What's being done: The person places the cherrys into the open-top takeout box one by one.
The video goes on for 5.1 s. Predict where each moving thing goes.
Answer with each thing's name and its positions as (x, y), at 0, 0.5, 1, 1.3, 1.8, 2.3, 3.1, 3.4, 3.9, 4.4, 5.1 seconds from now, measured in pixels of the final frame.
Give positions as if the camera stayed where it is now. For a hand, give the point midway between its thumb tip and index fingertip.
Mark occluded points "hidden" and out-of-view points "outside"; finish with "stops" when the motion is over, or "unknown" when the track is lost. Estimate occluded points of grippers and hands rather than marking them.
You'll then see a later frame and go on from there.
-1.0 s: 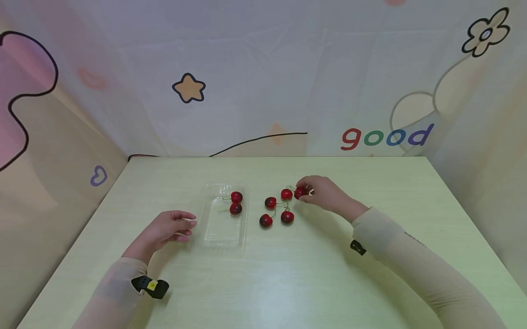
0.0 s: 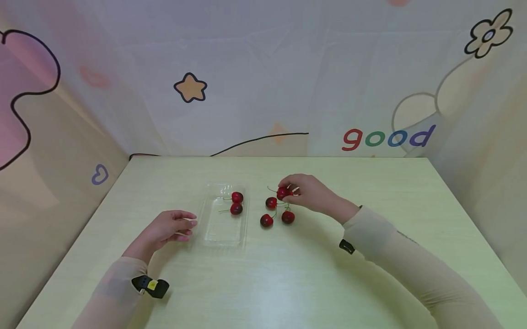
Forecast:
red cherry with stem: (282, 193) (265, 196) (253, 198) (245, 198) (237, 203) (230, 208) (232, 213) (232, 215) stops
right hand: (283, 193) (268, 195) (255, 196) (247, 196) (240, 201) (234, 205) (235, 213) (236, 214) stops

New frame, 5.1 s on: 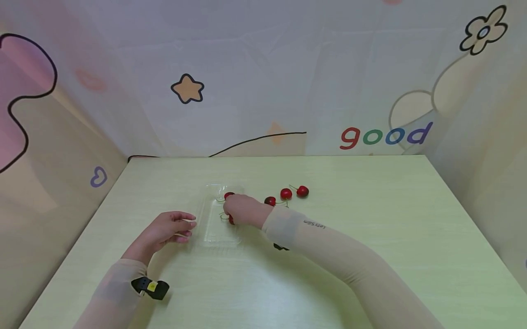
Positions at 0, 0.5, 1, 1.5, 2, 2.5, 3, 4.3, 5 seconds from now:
right hand: (237, 216) (238, 216) (238, 215) (242, 204) (265, 195) (288, 191) (299, 187) stops

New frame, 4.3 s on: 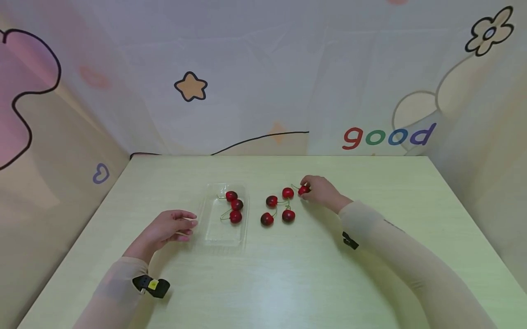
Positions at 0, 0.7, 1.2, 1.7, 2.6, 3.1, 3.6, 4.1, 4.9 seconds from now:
red cherry with stem: (305, 190) (305, 189) (304, 184) (295, 177) (277, 186) (265, 193) (250, 199) (238, 207) (231, 216)
right hand: (301, 189) (302, 188) (301, 184) (293, 178) (277, 186) (266, 192) (251, 198) (242, 206) (233, 214)

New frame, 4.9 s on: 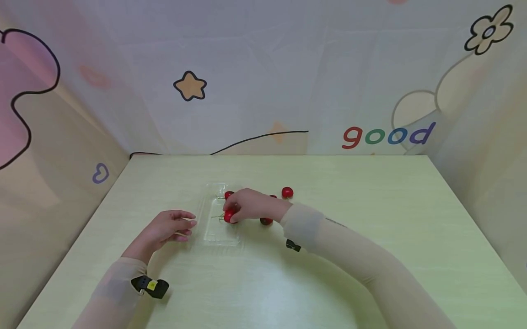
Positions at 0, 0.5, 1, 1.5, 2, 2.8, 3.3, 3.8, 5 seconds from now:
red cherry with stem: (230, 216) (231, 221) (231, 224) (232, 227) (232, 230) stops
right hand: (233, 213) (233, 219) (234, 221) (238, 224) (239, 226) (240, 224) (239, 225) (230, 216) (272, 191)

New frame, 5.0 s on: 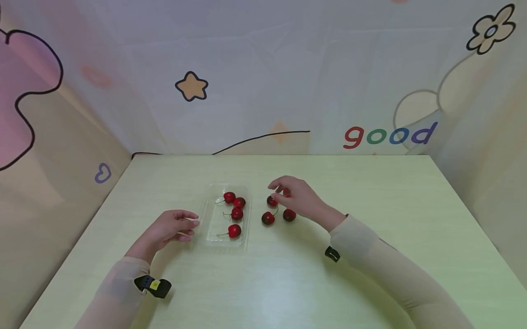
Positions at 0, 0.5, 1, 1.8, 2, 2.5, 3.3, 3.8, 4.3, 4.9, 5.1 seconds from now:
red cherry with stem: (287, 192) (287, 192) (287, 192) (287, 192) (289, 192) (289, 192) (294, 191) (291, 187) (278, 188) (260, 188) (252, 188)
right hand: (273, 191) (282, 196) (288, 195) (290, 191) (289, 191) (289, 191) (293, 190) (290, 188) (278, 189) (261, 189) (253, 189)

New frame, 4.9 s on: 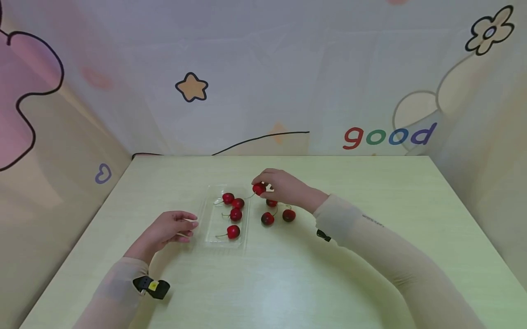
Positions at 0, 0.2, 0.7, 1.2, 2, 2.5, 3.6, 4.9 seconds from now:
red cherry with stem: (259, 188) (251, 188) (240, 188) (231, 189) (219, 190) (218, 192) (221, 199) (222, 197)
right hand: (260, 190) (253, 190) (242, 188) (234, 189) (224, 191) (222, 192) (227, 198) (228, 198)

